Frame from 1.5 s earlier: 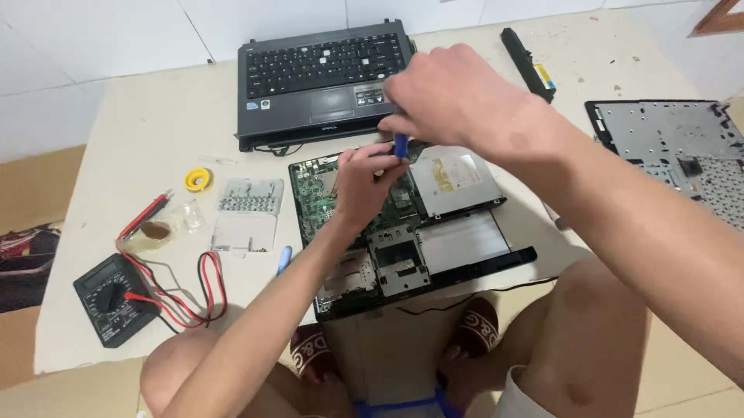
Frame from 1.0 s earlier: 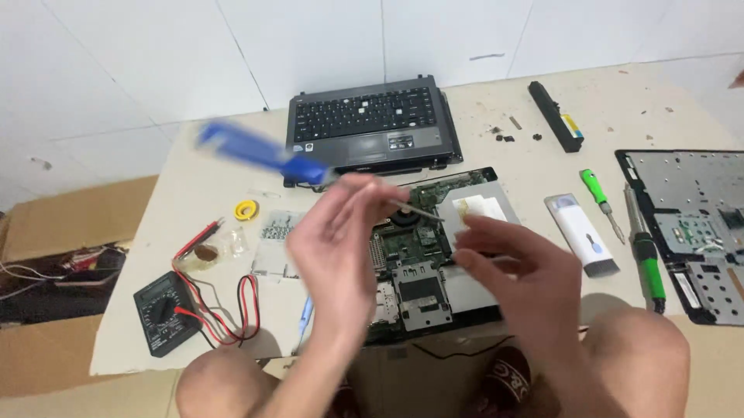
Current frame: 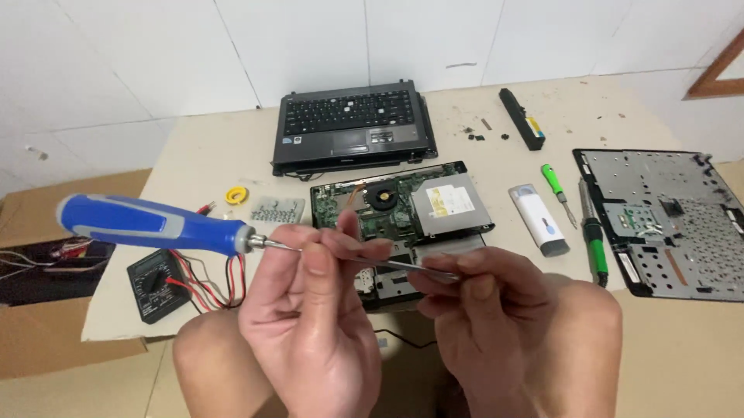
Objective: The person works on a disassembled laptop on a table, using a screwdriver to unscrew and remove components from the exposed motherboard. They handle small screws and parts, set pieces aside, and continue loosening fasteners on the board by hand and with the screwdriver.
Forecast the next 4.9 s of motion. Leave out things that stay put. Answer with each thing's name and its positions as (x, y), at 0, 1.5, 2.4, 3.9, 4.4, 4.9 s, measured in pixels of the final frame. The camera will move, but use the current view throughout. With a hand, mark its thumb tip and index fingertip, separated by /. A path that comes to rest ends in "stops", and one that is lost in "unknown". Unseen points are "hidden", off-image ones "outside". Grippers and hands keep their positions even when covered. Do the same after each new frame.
blue and grey screwdriver: (192, 231) (237, 228) (236, 223) (413, 130) (395, 144) (393, 150)
left hand: (318, 252)/(337, 254) (357, 271)/(364, 269) (360, 265)/(374, 268) (425, 176)/(429, 169) (398, 172)/(407, 174) (394, 176)/(396, 188)
right hand: (478, 268)/(462, 268) (506, 344)/(535, 326) (504, 339)/(505, 313) (448, 174)/(438, 150) (400, 174)/(397, 163) (395, 174)/(392, 166)

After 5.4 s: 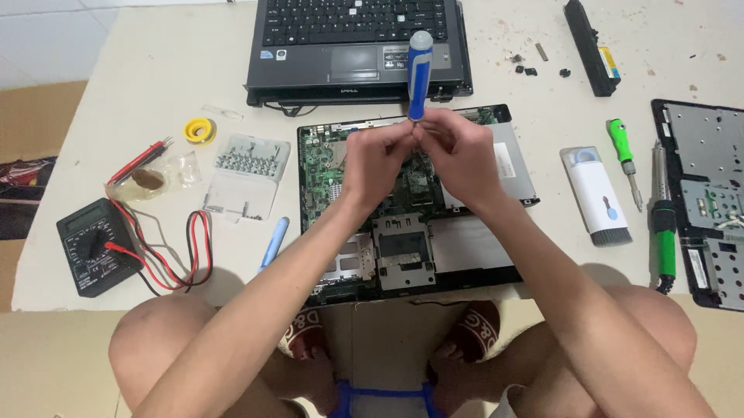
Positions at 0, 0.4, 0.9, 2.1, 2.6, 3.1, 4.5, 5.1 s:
blue and grey screwdriver: (417, 91) (417, 93) (422, 96) (435, 108) (422, 105) (279, 51) (265, 94) (265, 106)
left hand: (414, 127)/(419, 142) (413, 125)/(404, 154) (419, 131)/(412, 151) (428, 147)/(427, 144) (422, 138)/(424, 135) (373, 107)/(376, 92) (368, 141)/(377, 130) (377, 153)/(387, 143)
right hand: (420, 124)/(414, 115) (416, 126)/(412, 119) (407, 141)/(423, 93) (403, 96)/(471, 77) (423, 98)/(459, 68) (431, 202)/(435, 167) (459, 203)/(451, 177) (470, 201)/(451, 190)

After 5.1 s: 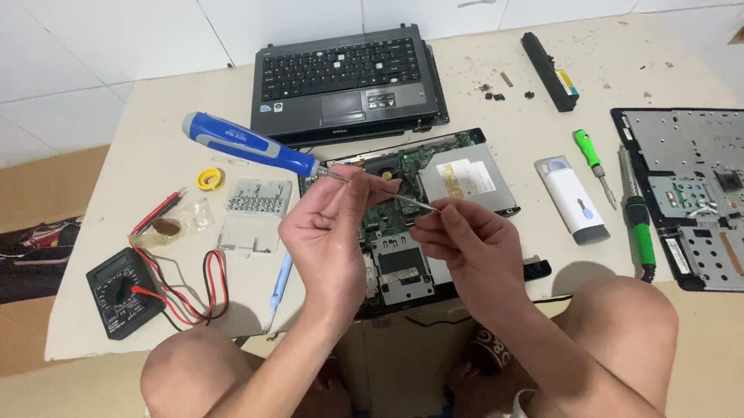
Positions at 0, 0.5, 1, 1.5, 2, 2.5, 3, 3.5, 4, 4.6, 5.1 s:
blue and grey screwdriver: (270, 152) (271, 166) (288, 159) (302, 169) (395, 93) (396, 116) (388, 119) (391, 121) (392, 124) (389, 127) (395, 131)
left hand: (360, 178)/(368, 170) (369, 186)/(375, 176) (363, 189)/(373, 189) (378, 195)/(388, 198) (424, 147)/(425, 148) (403, 154)/(405, 146) (391, 164)/(396, 168) (391, 163)/(391, 174) (394, 164)/(393, 175) (389, 168)/(394, 168) (395, 172)/(404, 170)
right hand: (447, 212)/(431, 205) (439, 214)/(433, 213) (443, 232)/(439, 224) (420, 242)/(438, 208) (417, 156)/(418, 126) (393, 157)/(394, 161) (387, 156)/(395, 165) (389, 157)/(395, 165) (389, 161)/(397, 168) (387, 160)/(393, 167) (390, 175)/(387, 139)

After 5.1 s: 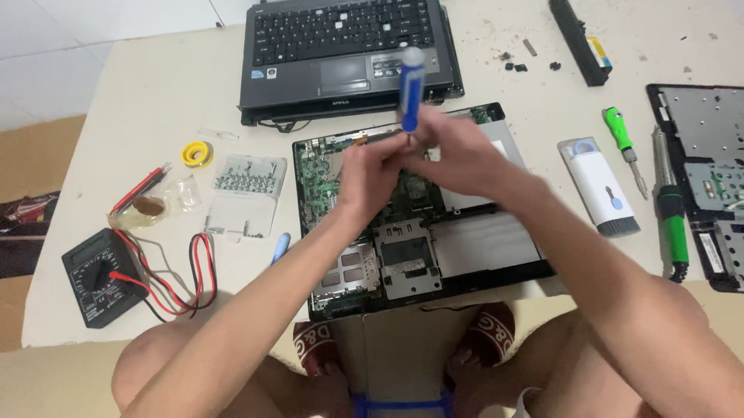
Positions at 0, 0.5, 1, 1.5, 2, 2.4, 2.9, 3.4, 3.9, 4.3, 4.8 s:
blue and grey screwdriver: (410, 102) (412, 107) (414, 110) (415, 112) (414, 116) (412, 112) (411, 109) (413, 112) (409, 112) (386, 78) outside
left hand: (408, 150)/(418, 147) (413, 150)/(407, 164) (412, 153)/(407, 167) (417, 161)/(417, 156) (416, 157)/(423, 161) (421, 155)/(418, 147) (418, 147)/(419, 147) (416, 150)/(421, 152) (416, 152)/(422, 154) (402, 137)/(404, 126) (13, 98)/(78, 74)
right hand: (403, 154)/(402, 110) (402, 87)/(410, 67) (400, 89)/(456, 71) (391, 93)/(453, 62) (384, 92)/(469, 73) (392, 99)/(445, 78) (399, 78)/(429, 77) (391, 99)/(409, 68) (393, 109)/(419, 71) outside/(465, 20) (210, 147)/(216, 125)

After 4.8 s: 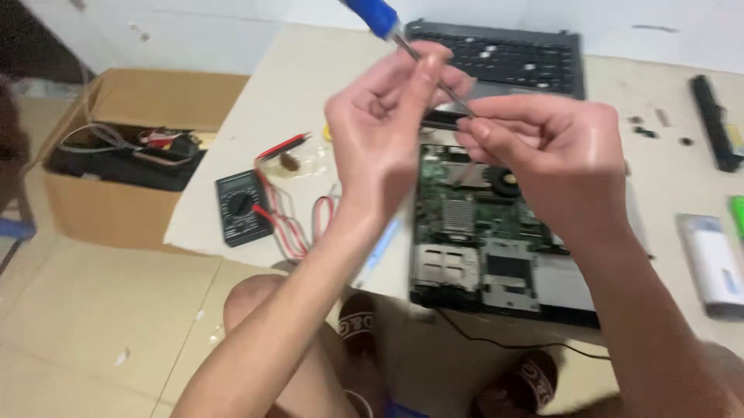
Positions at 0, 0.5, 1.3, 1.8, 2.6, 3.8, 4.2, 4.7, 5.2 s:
blue and grey screwdriver: (374, 14) (209, 65) (333, 76) (345, 79) (378, 85) (311, 97) (312, 110) (303, 102) (296, 112)
left hand: (438, 64)/(452, 57) (253, 72)/(264, 71) (300, 56)/(289, 74) (322, 45)/(324, 50) (459, 121)/(458, 118) (426, 131)/(407, 125) (419, 135)/(395, 132) (411, 131)/(392, 130) (412, 135)/(392, 133)
right hand: (479, 129)/(476, 114) (385, 191)/(377, 190) (384, 212)/(388, 209) (383, 213)/(383, 217) (541, 180)/(525, 168) (526, 162)/(520, 155) (520, 161)/(512, 155) (504, 163)/(507, 154) (503, 173)/(516, 147)

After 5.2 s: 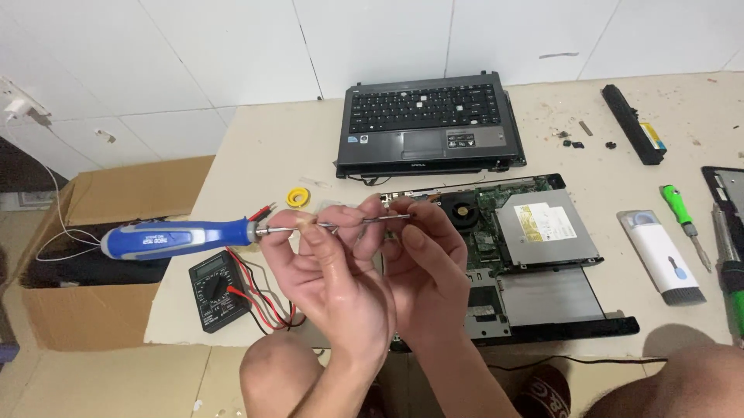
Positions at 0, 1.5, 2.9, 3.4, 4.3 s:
blue and grey screwdriver: (203, 236) (486, 158) (481, 165) stops
left hand: (311, 229)/(300, 226) (487, 203)/(491, 203) stops
right hand: (407, 235)/(412, 211) (472, 217)/(473, 210) (483, 219)/(481, 206) stops

